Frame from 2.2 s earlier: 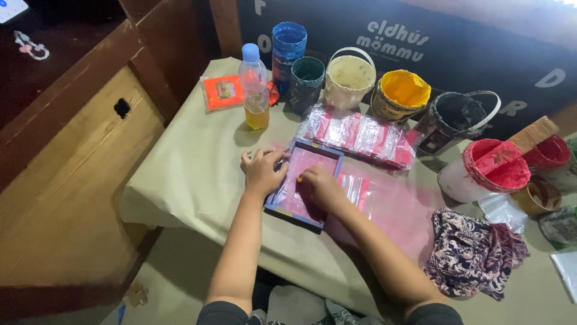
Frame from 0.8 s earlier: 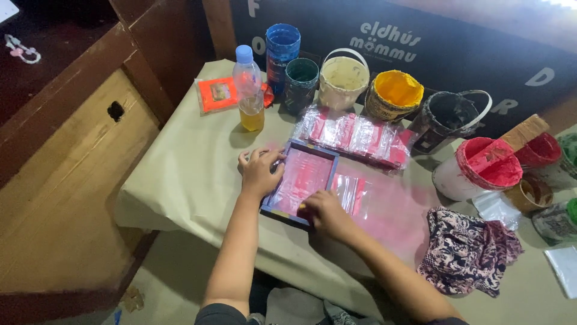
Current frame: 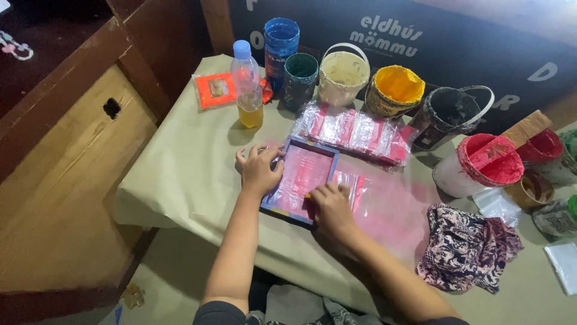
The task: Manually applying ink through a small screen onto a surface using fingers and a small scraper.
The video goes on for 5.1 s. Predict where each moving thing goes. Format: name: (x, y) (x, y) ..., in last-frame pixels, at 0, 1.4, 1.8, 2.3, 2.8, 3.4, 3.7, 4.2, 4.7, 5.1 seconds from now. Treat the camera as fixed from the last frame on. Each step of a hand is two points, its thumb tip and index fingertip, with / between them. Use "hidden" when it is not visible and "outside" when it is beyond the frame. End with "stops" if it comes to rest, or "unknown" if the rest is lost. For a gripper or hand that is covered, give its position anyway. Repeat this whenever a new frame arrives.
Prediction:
small yellow scraper: (308, 196) (304, 188) (312, 161) (306, 193) (306, 163) (305, 173) (298, 161) (299, 208) (303, 158) (305, 201)
right hand: (314, 206)/(309, 200) (307, 195)/(309, 195) (316, 166)/(315, 165) (315, 202)/(312, 199) (310, 169)/(307, 165) (312, 183)/(307, 179) (303, 171)/(300, 164) (307, 213)/(299, 208) (308, 165)/(304, 158) (316, 216)/(306, 201)

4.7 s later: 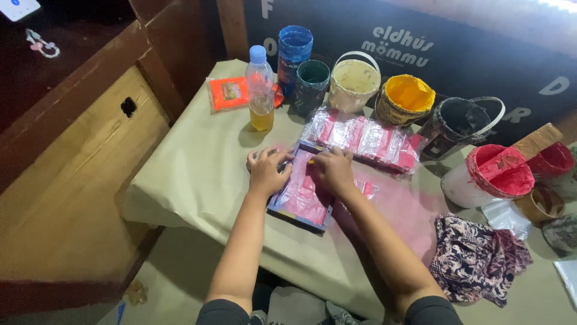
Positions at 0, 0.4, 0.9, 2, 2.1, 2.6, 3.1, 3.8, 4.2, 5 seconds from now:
small yellow scraper: (312, 162) (313, 205) (321, 160) (325, 158) (326, 164) (311, 215) (313, 166) (331, 156) (310, 202) (308, 198)
right hand: (317, 170)/(313, 163) (323, 221)/(313, 205) (325, 165)/(321, 159) (331, 163)/(328, 161) (332, 168)/(329, 165) (314, 220)/(314, 217) (316, 169)/(316, 167) (332, 160)/(333, 159) (320, 212)/(315, 202) (310, 206)/(310, 199)

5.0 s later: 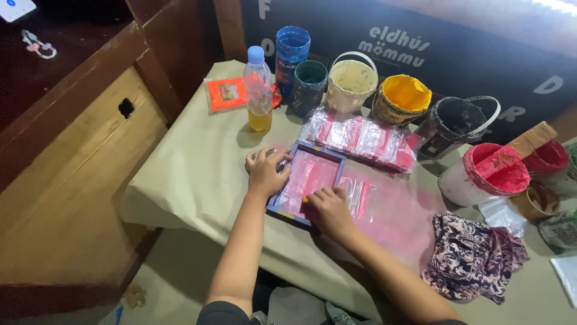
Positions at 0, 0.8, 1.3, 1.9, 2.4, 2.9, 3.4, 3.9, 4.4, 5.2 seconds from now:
small yellow scraper: (306, 200) (301, 186) (317, 173) (307, 211) (329, 158) (312, 210) (314, 195) (305, 182) (325, 161) (324, 164)
right hand: (308, 207)/(308, 200) (307, 200)/(304, 190) (317, 179)/(317, 180) (316, 221)/(310, 212) (336, 163)/(333, 162) (316, 217)/(316, 213) (316, 196)/(316, 195) (307, 188)/(306, 183) (328, 166)/(327, 164) (330, 169)/(326, 166)

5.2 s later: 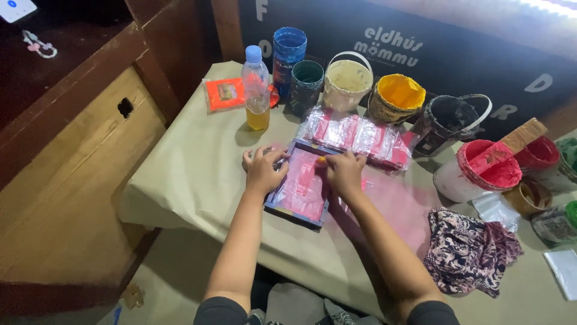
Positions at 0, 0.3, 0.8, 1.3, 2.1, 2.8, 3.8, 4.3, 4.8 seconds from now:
small yellow scraper: (321, 161) (306, 178) (315, 159) (297, 190) (311, 169) (325, 156) (325, 159) (307, 210) (313, 153)
right hand: (327, 166)/(323, 163) (307, 185)/(308, 182) (315, 162)/(314, 161) (302, 206)/(299, 194) (310, 178)/(312, 175) (329, 161)/(327, 159) (328, 163)/(328, 162) (311, 214)/(310, 212) (318, 157)/(316, 156)

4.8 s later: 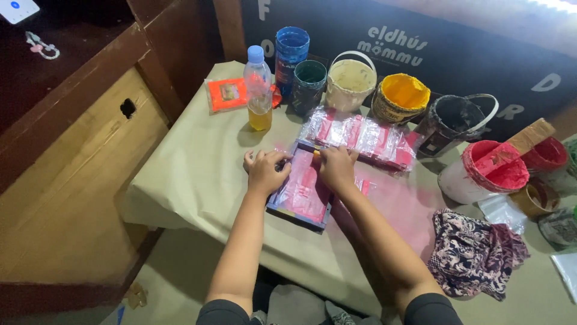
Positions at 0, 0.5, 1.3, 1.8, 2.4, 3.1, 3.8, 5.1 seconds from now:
small blue screen-printing frame: (305, 184) (306, 182) (307, 184) (307, 184) (306, 185) (307, 183) (303, 179) (280, 173)
small yellow scraper: (316, 154) (300, 203) (307, 213) stops
clear plastic strip with pink stripes: (361, 187) (361, 187) (355, 192) (353, 193) (351, 193) (349, 194) (346, 192) (334, 188)
left hand: (291, 164)/(289, 160) (291, 163)/(290, 159) (292, 170)/(281, 174) (290, 170)/(282, 172) (289, 169)/(283, 172) (289, 169)/(282, 173) (285, 166)/(278, 171) (262, 157)/(257, 161)
right hand: (321, 158)/(319, 157) (307, 213)/(304, 204) (356, 194)/(354, 196) stops

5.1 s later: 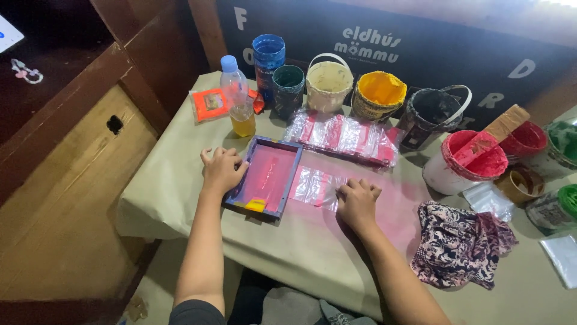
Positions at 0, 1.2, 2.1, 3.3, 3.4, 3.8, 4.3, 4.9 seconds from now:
small yellow scraper: (256, 205) (256, 205) (266, 182) (276, 166) (271, 181) (262, 197) (255, 203) (271, 202)
left hand: (245, 163)/(241, 167) (246, 162)/(239, 160) (245, 167)/(245, 154) (247, 165)/(244, 157) stops
right hand: (340, 195)/(340, 196) (339, 191)/(337, 183) (270, 184)/(271, 188) (280, 174)/(277, 172) (280, 188)/(274, 180) (270, 199)/(264, 201) (255, 205)/(255, 208) (274, 202)/(272, 203)

